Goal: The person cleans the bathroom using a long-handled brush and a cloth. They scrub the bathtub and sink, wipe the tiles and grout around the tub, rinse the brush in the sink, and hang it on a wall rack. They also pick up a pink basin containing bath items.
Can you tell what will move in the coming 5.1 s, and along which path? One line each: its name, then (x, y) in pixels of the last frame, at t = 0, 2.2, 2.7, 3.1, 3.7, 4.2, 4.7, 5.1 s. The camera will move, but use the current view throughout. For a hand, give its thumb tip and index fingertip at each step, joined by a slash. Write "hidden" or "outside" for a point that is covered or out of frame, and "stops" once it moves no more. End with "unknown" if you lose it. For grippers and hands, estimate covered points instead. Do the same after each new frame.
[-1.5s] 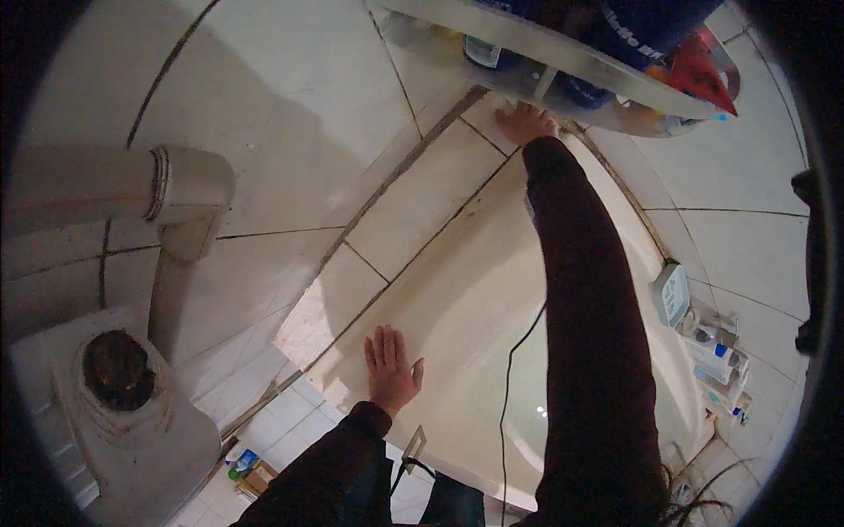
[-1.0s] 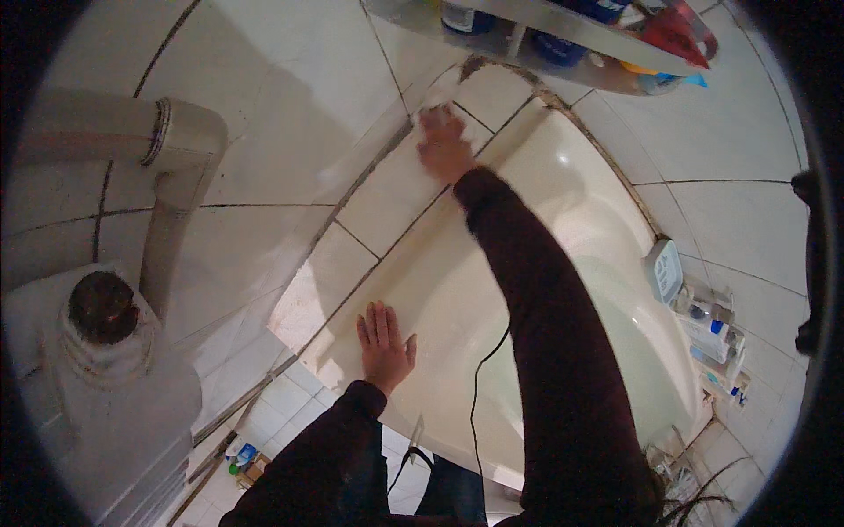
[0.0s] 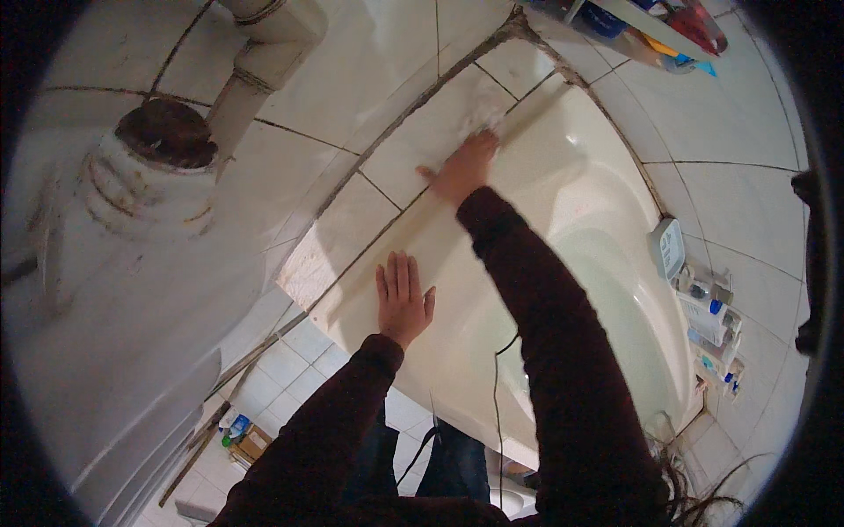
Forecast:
crumpled white cloth: (483, 119) (431, 98) (465, 74) (363, 131) (336, 105) (347, 66) (361, 112) (334, 154)
left hand: (432, 289)/(409, 260) (433, 291)/(411, 260) (433, 290)/(410, 258) (432, 292)/(411, 261) (436, 300)/(423, 270) (435, 298)/(420, 267) (434, 295)/(423, 263) (437, 291)/(421, 259)
right hand: (429, 167)/(473, 133) (436, 112)/(438, 103) (450, 78)/(452, 65) (374, 129)/(384, 110) (322, 98)/(349, 72) (343, 70)/(349, 52) (345, 127)/(362, 98) (340, 154)/(354, 130)

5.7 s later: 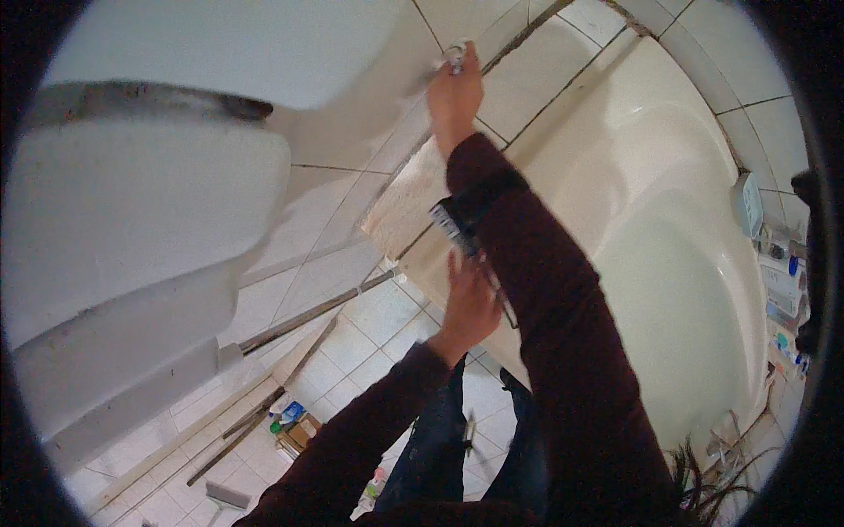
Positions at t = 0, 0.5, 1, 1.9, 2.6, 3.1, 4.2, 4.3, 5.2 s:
crumpled white cloth: (454, 58) (424, 60) (379, 63) (385, 140) (456, 82) (513, 82) (580, 69) (563, 85) (442, 177)
string mop with metal pole and white grip: (293, 323) (293, 323) (277, 333) (278, 335) (288, 327) (287, 327) (291, 324) (290, 326) (296, 322)
left hand: (502, 293)/(494, 258) (307, 393)/(317, 393) (215, 382)/(201, 356) (220, 344)/(230, 348) (225, 348)/(234, 349) (228, 345)/(234, 344) (227, 343)/(234, 348) (228, 342)/(235, 347) (244, 337)/(242, 338)
right hand: (443, 76)/(461, 54) (404, 96)/(441, 59) (366, 83)/(405, 36) (395, 138)/(423, 112) (437, 106)/(460, 87) (498, 103)/(511, 84) (557, 82)/(575, 84) (548, 94)/(562, 97) (450, 180)/(449, 172)

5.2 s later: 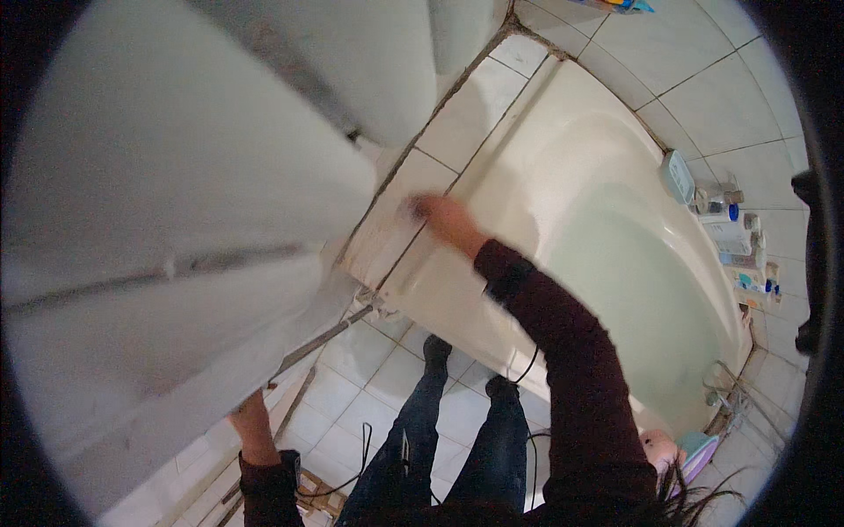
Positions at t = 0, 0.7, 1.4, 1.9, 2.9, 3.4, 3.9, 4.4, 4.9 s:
crumpled white cloth: (414, 208) (520, 52) (445, 151) (394, 180) (356, 271) (381, 263) (380, 254) (356, 235) (370, 282)
string mop with metal pole and white grip: (303, 350) (309, 347) (307, 350) (302, 352) (299, 373) (281, 374) (282, 377) (277, 384) (283, 409)
left hand: (254, 372)/(251, 374) (238, 392)/(248, 389) (245, 374)/(246, 372) (251, 365)/(253, 366) (263, 374)/(266, 374) (243, 386)/(237, 375) (245, 374)/(246, 370) (244, 373)/(249, 372) (251, 423)/(251, 414)
right hand: (422, 209)/(419, 204) (520, 68)/(521, 52) (444, 170)/(442, 154) (405, 191)/(400, 174) (362, 286)/(359, 281) (383, 268)/(386, 257) (391, 264)/(391, 256) (368, 243)/(365, 231) (359, 287)/(362, 282)

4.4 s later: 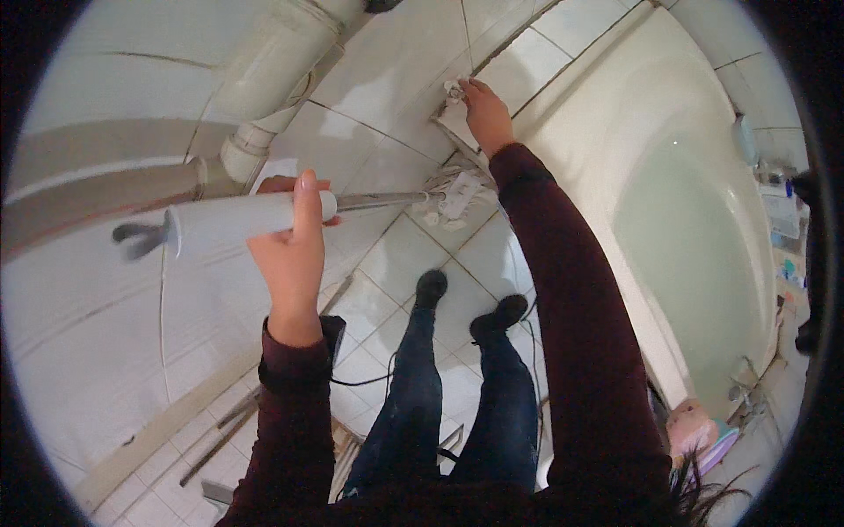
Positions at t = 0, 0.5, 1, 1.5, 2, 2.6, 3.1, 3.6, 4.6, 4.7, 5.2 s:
crumpled white cloth: (455, 92) (452, 158) (422, 120) (418, 140) (419, 136) (420, 122) (427, 145) (427, 146) (393, 239) (371, 199) (381, 238)
string mop with metal pole and white grip: (353, 203) (347, 253) (332, 251) (338, 251) (332, 251) (333, 243) (339, 236) (345, 237) (358, 222) (348, 224) (359, 213)
left hand: (308, 173)/(312, 184) (292, 266)/(293, 259) (227, 289)/(243, 283) (233, 281)/(246, 276) (226, 281)/(244, 276) (220, 272)/(237, 264) (199, 272)/(219, 265) (186, 280)/(203, 274) (197, 256)/(213, 244) (183, 262)/(199, 243) (211, 242)/(227, 221)
right hand: (468, 102)/(465, 90) (439, 161)/(441, 159) (417, 137)/(421, 125) (427, 147)/(421, 137) (414, 142)/(430, 134) (415, 120)/(425, 120) (421, 146)/(428, 147) (421, 150)/(428, 149) (393, 226)/(400, 221) (379, 209)/(386, 206) (382, 242)/(388, 234)

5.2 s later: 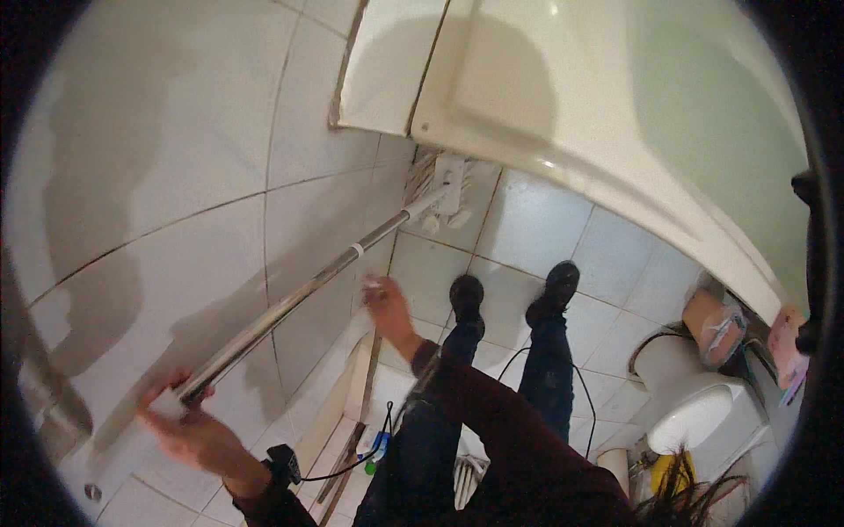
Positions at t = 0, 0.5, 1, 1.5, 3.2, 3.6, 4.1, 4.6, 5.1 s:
crumpled white cloth: (371, 286) (411, 135) (622, 208) (712, 419) hidden hidden hidden hidden hidden
string mop with metal pole and white grip: (293, 300) (279, 294) (289, 283) (320, 247) (324, 202) (324, 202) (324, 202) hidden hidden
left hand: (146, 418)/(158, 383) (154, 370)/(171, 340) (183, 373)/(191, 351) (207, 350)/(218, 314) unknown
right hand: (373, 291)/(377, 277) (432, 157)/(429, 141) (638, 227)/(635, 213) (703, 428)/(702, 421) unknown

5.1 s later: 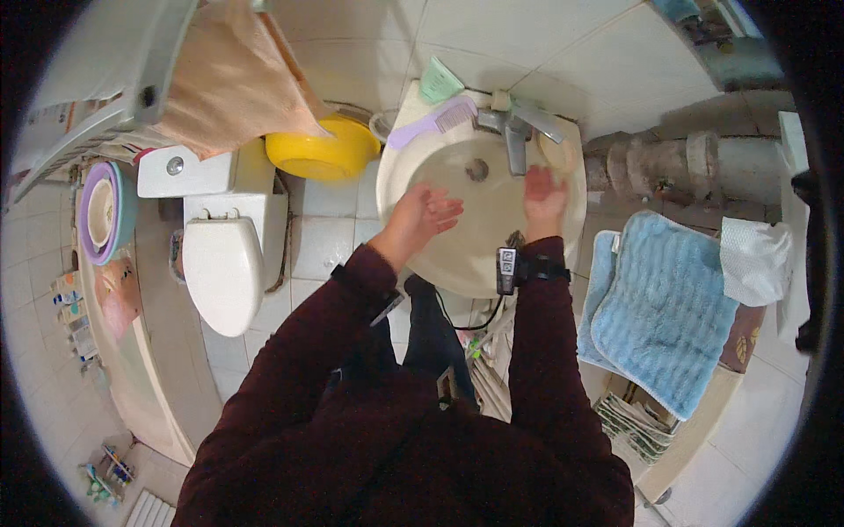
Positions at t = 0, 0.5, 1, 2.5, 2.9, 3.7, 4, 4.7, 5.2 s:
long-handled gray and white scrub brush: (520, 296) (520, 296) (520, 296) (520, 296) (520, 296) (522, 298) (503, 267) (493, 235) (511, 237)
left hand: (429, 182)/(448, 192) (499, 164)/(510, 171) (499, 170)/(508, 174) (499, 178)/(507, 180) (486, 165)/(481, 173) (452, 191)/(452, 199) (445, 222)/(467, 234) (437, 173)/(446, 185) (478, 160)/(477, 176)
right hand: (568, 178)/(544, 166) (503, 181)/(503, 169) (505, 180)/(500, 177) (509, 190)/(506, 191) (562, 229)/(562, 221) (511, 313)/(520, 305) (497, 294)/(508, 295) (489, 264)/(504, 265) (504, 267)/(519, 269)

